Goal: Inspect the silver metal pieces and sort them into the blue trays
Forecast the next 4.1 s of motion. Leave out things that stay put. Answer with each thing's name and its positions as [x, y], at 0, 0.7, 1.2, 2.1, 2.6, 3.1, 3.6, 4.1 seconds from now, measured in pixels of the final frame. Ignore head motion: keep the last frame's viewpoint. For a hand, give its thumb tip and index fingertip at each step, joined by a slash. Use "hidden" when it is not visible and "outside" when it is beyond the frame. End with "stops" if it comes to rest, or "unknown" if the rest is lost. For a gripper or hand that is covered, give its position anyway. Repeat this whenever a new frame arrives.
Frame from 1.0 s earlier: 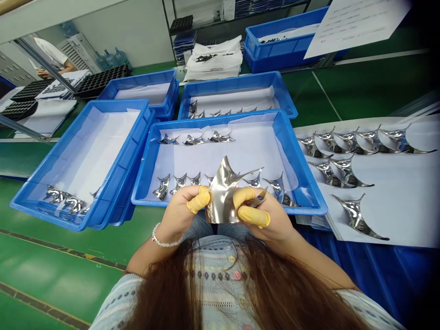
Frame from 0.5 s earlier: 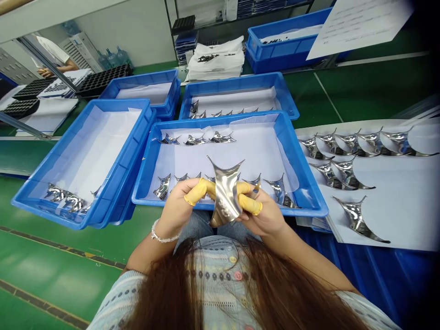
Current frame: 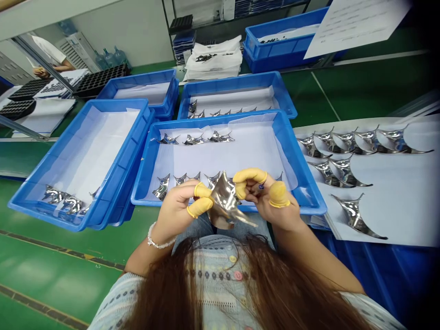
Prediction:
curved silver metal piece: [225, 201] [220, 207] [218, 205] [218, 205] [219, 205] [220, 195] [213, 195] [196, 212]
thin pen: [258, 187] hidden hidden hidden hidden [260, 202] [260, 195] [253, 216]
left hand: [216, 201]/[215, 207] [218, 208]/[217, 216] [219, 205]/[219, 212] [222, 206]/[220, 213] [224, 208]/[219, 215] [211, 200]/[208, 203] [211, 194]/[204, 198] [209, 182]/[196, 200]
right hand: [269, 188]/[234, 186] [236, 203]/[223, 207] [230, 220]/[228, 212] [224, 233]/[232, 214] [228, 236]/[233, 213] [252, 225]/[237, 213] [235, 195]/[228, 201] [231, 224]/[222, 224]

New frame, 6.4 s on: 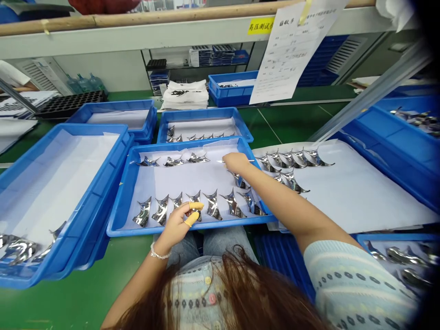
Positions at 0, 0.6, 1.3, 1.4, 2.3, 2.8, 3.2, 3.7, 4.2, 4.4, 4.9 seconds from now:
curved silver metal piece: [197, 159] [198, 153] [195, 206] [197, 206] [205, 199] [204, 204] [204, 210] [216, 211] [213, 214] [210, 215] [214, 217]
thin pen: hidden hidden hidden hidden [223, 213] [234, 208] [235, 214] [244, 216] [248, 214] [248, 213] [254, 214]
left hand: [197, 213]/[202, 207] [196, 205]/[198, 201] [188, 211]/[191, 217] [189, 211]/[193, 218] [191, 222]/[200, 222] [187, 221]/[196, 206] [200, 230]/[198, 227] [202, 232]/[201, 227] [203, 236]/[201, 234] [204, 238]/[196, 243] [201, 234]/[202, 235]
right hand: [220, 168]/[222, 163] [202, 153]/[204, 153] [210, 200]/[203, 206] [213, 204]/[204, 212] [218, 198]/[223, 213] [215, 211]/[218, 225] [212, 220]/[207, 223] [211, 219]/[213, 218] [226, 212]/[220, 219] [229, 211]/[221, 219] [233, 213]/[222, 214]

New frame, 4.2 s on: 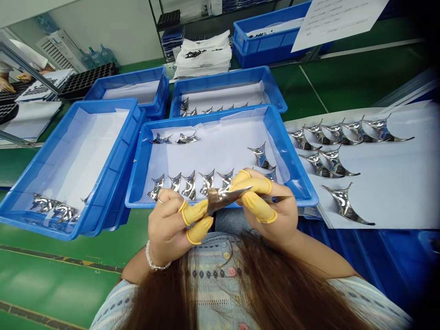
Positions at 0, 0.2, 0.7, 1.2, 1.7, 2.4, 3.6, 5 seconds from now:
curved silver metal piece: [223, 197] [218, 198] [223, 202] [226, 205] [191, 200] [173, 203] [224, 197] [213, 185]
thin pen: [269, 199] [270, 198] [280, 200] [288, 208] [281, 209] [256, 228] [274, 204] hidden
left hand: [211, 218]/[209, 216] [212, 220]/[203, 225] [208, 216]/[209, 218] [209, 223]/[207, 218] [190, 197]/[189, 212] [186, 178]/[191, 209] [219, 219]/[217, 213] [208, 186]/[210, 184]
right hand: [240, 195]/[232, 203] [244, 194]/[233, 203] [249, 197]/[234, 197] [262, 205]/[234, 204] [257, 206]/[229, 204] [228, 235]/[211, 227] [232, 200]/[229, 200] [216, 209]/[230, 212]

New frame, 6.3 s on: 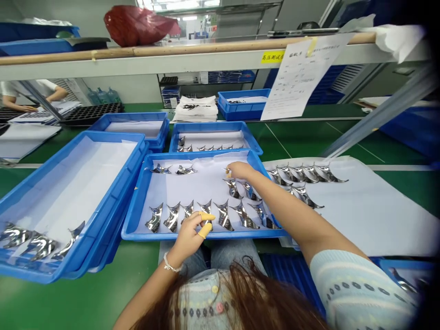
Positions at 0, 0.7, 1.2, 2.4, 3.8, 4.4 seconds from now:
curved silver metal piece: [185, 170] [186, 162] [203, 205] [220, 212] [227, 223] [214, 221]
left hand: [209, 224]/[214, 220] [202, 211]/[208, 208] [200, 221]/[202, 223] [211, 231]/[215, 231] [221, 257]/[218, 248] [213, 245]/[209, 244]
right hand: [225, 176]/[226, 173] [188, 164]/[189, 163] [211, 192]/[206, 189] [224, 206]/[229, 219] [228, 229]/[225, 236] [226, 235]/[217, 234]

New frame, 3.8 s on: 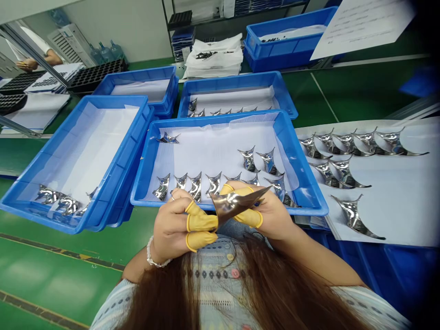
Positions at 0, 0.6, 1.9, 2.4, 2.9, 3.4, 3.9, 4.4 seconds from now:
curved silver metal piece: [232, 203] [217, 199] [366, 165] [368, 168] [370, 171] stops
curved silver metal piece: [168, 138] [168, 138] [168, 138] [168, 138] [164, 136] [256, 228] [265, 249] [252, 240]
thin pen: hidden hidden hidden hidden hidden [278, 200] [305, 219] [302, 243]
left hand: [219, 241]/[218, 229] [213, 225]/[209, 222] unknown
right hand: [231, 214]/[228, 217] [229, 217]/[220, 212] [374, 167]/[385, 168] [200, 149]/[203, 150] [166, 135]/[170, 135] [251, 205]/[242, 192] [269, 216]/[260, 202] [270, 253]/[262, 252]

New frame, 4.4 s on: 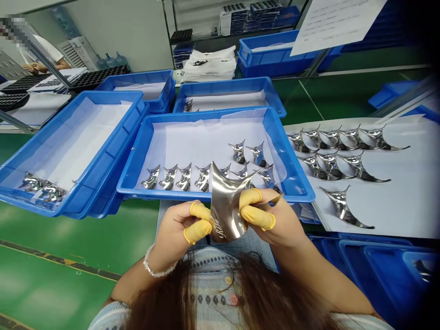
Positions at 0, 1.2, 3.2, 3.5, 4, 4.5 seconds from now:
curved silver metal piece: [226, 205] [204, 200] [37, 165] stops
thin pen: [273, 202] [234, 200] hidden hidden [295, 111] [286, 110]
left hand: [212, 226]/[212, 230] [194, 217]/[197, 224] [41, 144]/[37, 144] [103, 162]/[108, 154] [147, 173]/[152, 170] [168, 108]/[167, 108]
right hand: [241, 213]/[237, 219] [211, 207]/[214, 212] [211, 180]/[202, 176] [234, 168]/[226, 163] [284, 92]/[285, 95] [277, 87]/[279, 89]

